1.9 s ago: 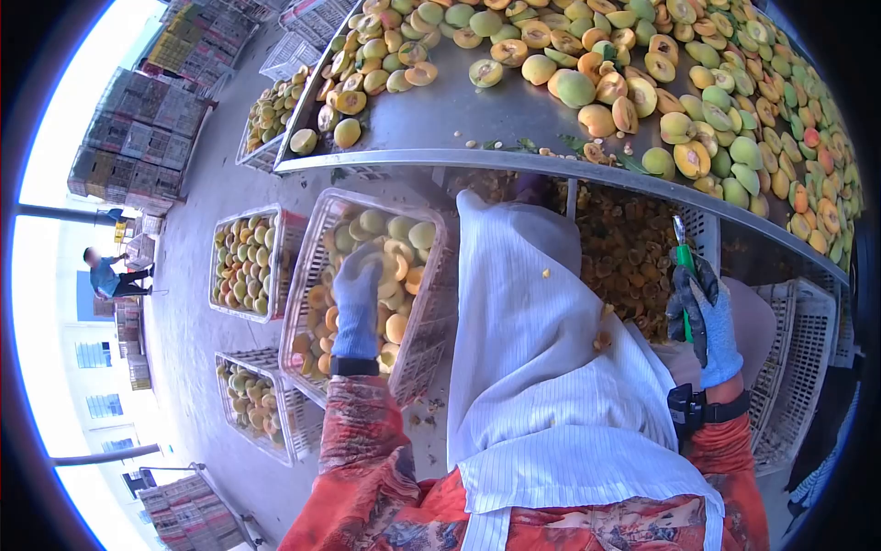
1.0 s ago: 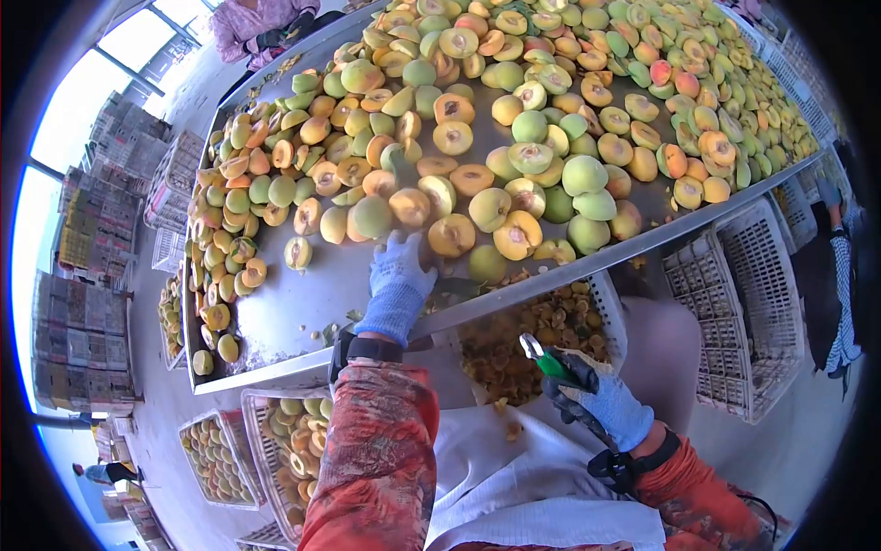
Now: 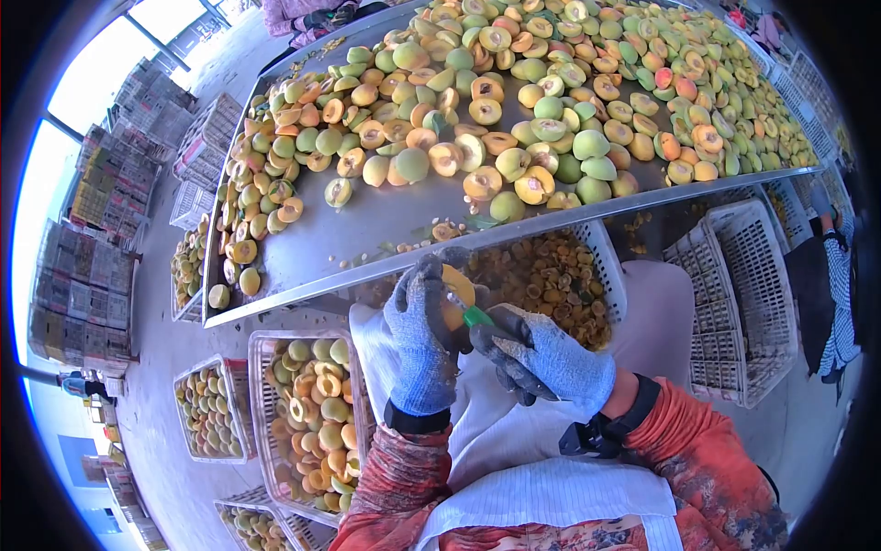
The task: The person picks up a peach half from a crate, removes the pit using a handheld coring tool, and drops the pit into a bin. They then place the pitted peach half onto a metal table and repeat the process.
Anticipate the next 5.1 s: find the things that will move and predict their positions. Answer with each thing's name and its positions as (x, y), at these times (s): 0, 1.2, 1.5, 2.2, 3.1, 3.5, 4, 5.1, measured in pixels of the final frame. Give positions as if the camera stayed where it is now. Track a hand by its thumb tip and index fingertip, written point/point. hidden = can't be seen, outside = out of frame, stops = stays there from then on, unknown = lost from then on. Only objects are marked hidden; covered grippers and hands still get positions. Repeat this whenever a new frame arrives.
green-handled coring tool: (476, 318) (518, 327) (570, 309) (565, 295) (480, 327) (476, 336) (499, 339) (569, 288)
orange peach half: (456, 295) (505, 275) (317, 342) hidden hidden hidden hidden hidden
orange peach half: (482, 183) (482, 183) (482, 183) (491, 185) (446, 319) (454, 313) (482, 302) hidden
left hand: (460, 289)/(448, 264) (493, 274)/(488, 239) (303, 323)/(313, 315) (492, 192)/(476, 170) (417, 287)/(453, 282) (445, 290)/(444, 276) (470, 279)/(476, 269) (478, 212)/(465, 193)
right hand: (480, 345)/(475, 337) (536, 309)/(505, 356) (562, 323)/(577, 308) (568, 317)/(573, 298) (482, 357)/(495, 314) (480, 346)/(476, 360) (502, 374)/(505, 329) (568, 311)/(578, 286)

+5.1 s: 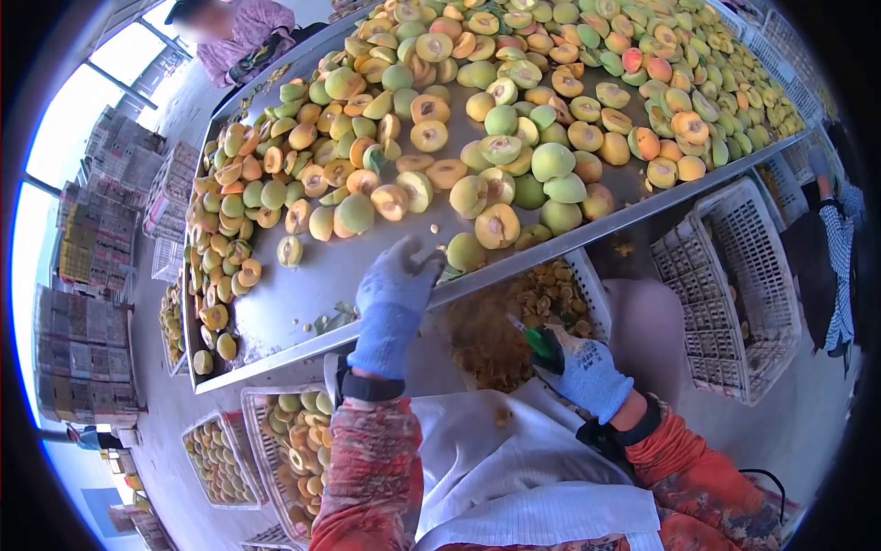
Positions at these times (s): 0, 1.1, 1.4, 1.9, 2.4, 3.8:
green-handled coring tool: (537, 340) (448, 401) (446, 420) (455, 416) (507, 395) (444, 391)
green peach half: (465, 252) (407, 410) (415, 398) (432, 383) (345, 377) hidden
yellow peach half: (469, 196) (469, 196) (469, 196) (469, 196) (469, 196) (410, 375)
left hand: (424, 271)/(410, 249) (388, 382)/(414, 365) (395, 364)/(413, 349) (411, 350)/(433, 339) (314, 351)/(346, 337) (391, 371)/(393, 344)
right hand: (537, 366)/(548, 336) (479, 418)/(456, 377) (452, 464)/(445, 421) (458, 454)/(450, 428) (509, 436)/(476, 417) (470, 411)/(460, 374)

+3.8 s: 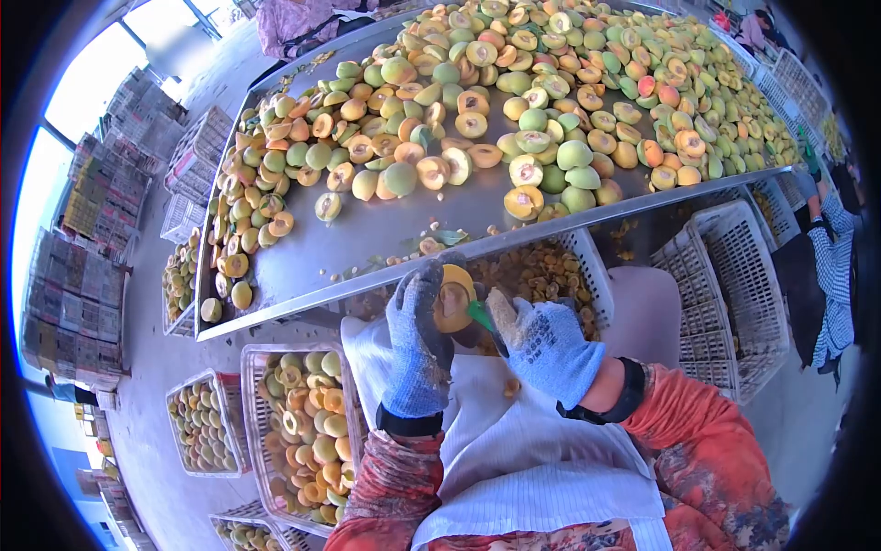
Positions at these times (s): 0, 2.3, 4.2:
green-handled coring tool: (480, 315) (552, 314) (364, 361)
yellow peach half: (453, 296) (491, 244) (303, 417)
left hand: (443, 282)/(441, 267) (482, 224)/(499, 218) (294, 410)/(281, 402)
right hand: (502, 339)/(498, 299) (547, 331)/(553, 301) (373, 389)/(362, 362)

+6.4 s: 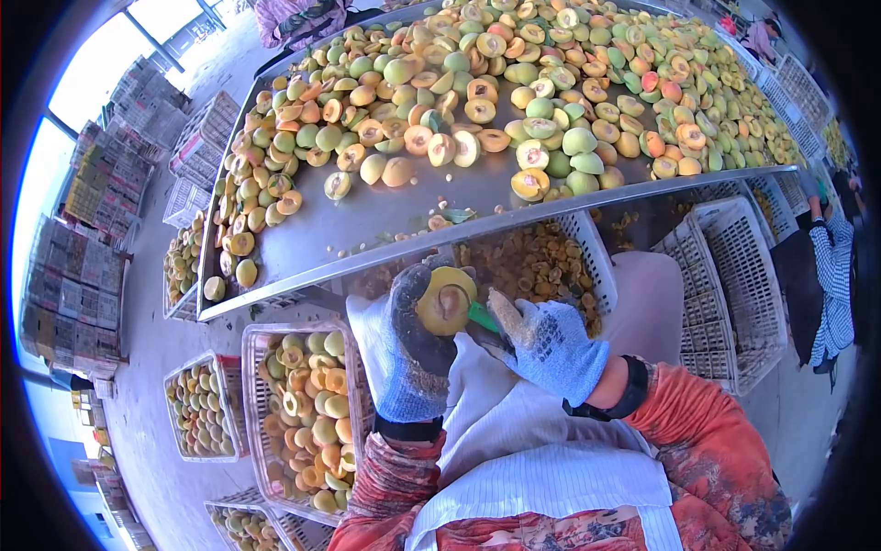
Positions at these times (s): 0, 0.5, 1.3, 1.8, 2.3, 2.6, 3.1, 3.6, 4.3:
green-handled coring tool: (482, 317) (480, 325) (500, 301) (494, 327) (494, 321) (502, 311) (490, 315) (475, 309) (517, 297)
large green peach half: (445, 300) (461, 296) (472, 280) (470, 297) (474, 305) (481, 287) (500, 279) (489, 269) (493, 276)
left hand: (442, 291)/(432, 266) (449, 281)/(452, 251) (444, 249)/(467, 237) (449, 274)/(463, 252) (472, 285)/(470, 268) (456, 273)/(461, 252) (499, 264)/(488, 232) (480, 262)/(474, 235) (457, 249)/(487, 229)
right hand: (488, 343)/(492, 292) (470, 354)/(486, 317) (498, 323)/(511, 287) (495, 351)/(505, 316) (500, 344)/(502, 313) (499, 339)/(499, 310) (503, 347)/(502, 310) (488, 351)/(487, 306) (526, 321)/(533, 286)

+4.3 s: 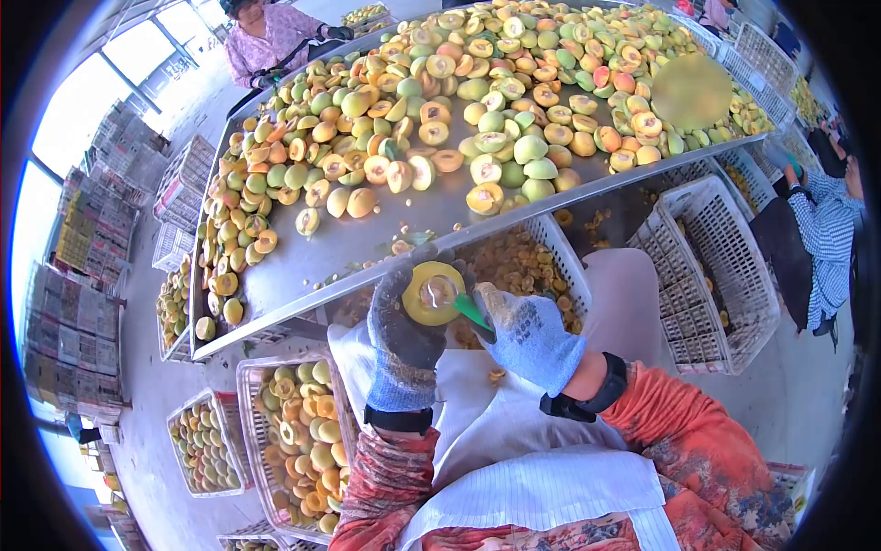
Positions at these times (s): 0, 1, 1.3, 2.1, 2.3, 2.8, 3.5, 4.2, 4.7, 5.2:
green-handled coring tool: (469, 310) (490, 314) (480, 325) (473, 339) (459, 354) (469, 314) (482, 297) (451, 300) (434, 325) (440, 330)
large green peach half: (432, 293) (453, 314) (445, 309) (440, 330) (436, 324) (461, 299) (444, 271) (417, 290) (407, 295) (419, 305)
left hand: (398, 273)/(428, 250) (425, 287)/(458, 279) (413, 283)/(441, 265) (446, 320)/(432, 289) (440, 308)/(430, 277) (440, 279)/(443, 258) (410, 236)/(433, 222) (410, 277)/(403, 250) (391, 283)/(395, 260) (403, 282)/(419, 271)
right hand: (481, 332)/(483, 298) (498, 335)/(498, 309) (494, 343)/(495, 312) (482, 357)/(475, 322) (459, 381)/(458, 346) (498, 340)/(487, 300) (488, 322)/(496, 280) (478, 318)/(467, 285) (434, 359)/(440, 319) (450, 366)/(457, 325)

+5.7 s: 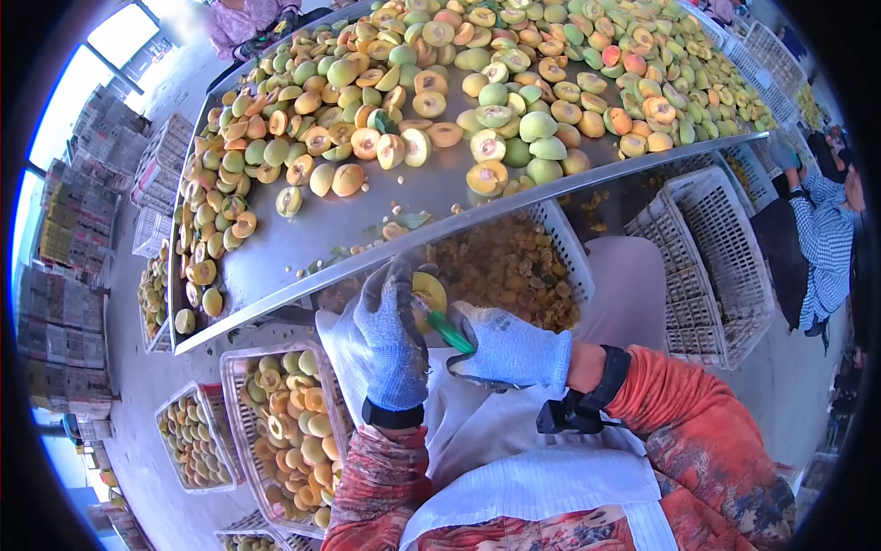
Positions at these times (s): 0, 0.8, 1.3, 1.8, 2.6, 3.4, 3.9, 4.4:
green-handled coring tool: (446, 329) (528, 254) (527, 279) (471, 317) hidden hidden (608, 265) (581, 271)
large green peach half: (425, 300) (471, 232) (303, 390) hidden hidden hidden hidden hidden
yellow-orange peach half: (486, 178) (486, 178) (486, 178) (486, 178) (486, 178) (486, 178) (489, 179) (473, 164)
left hand: (399, 266)/(409, 255) (448, 202)/(473, 198) (293, 408)/(285, 387) (322, 506)/(309, 504) (320, 439)/(316, 426) (335, 383)/(329, 362) (478, 166)/(451, 166) (470, 163)/(462, 147)
right hand: (454, 360)/(454, 320) (515, 293)/(513, 263) (516, 306)/(512, 286) (466, 350)/(468, 323) outside (387, 457)/(304, 420) (601, 296)/(600, 248) (585, 296)/(576, 271)

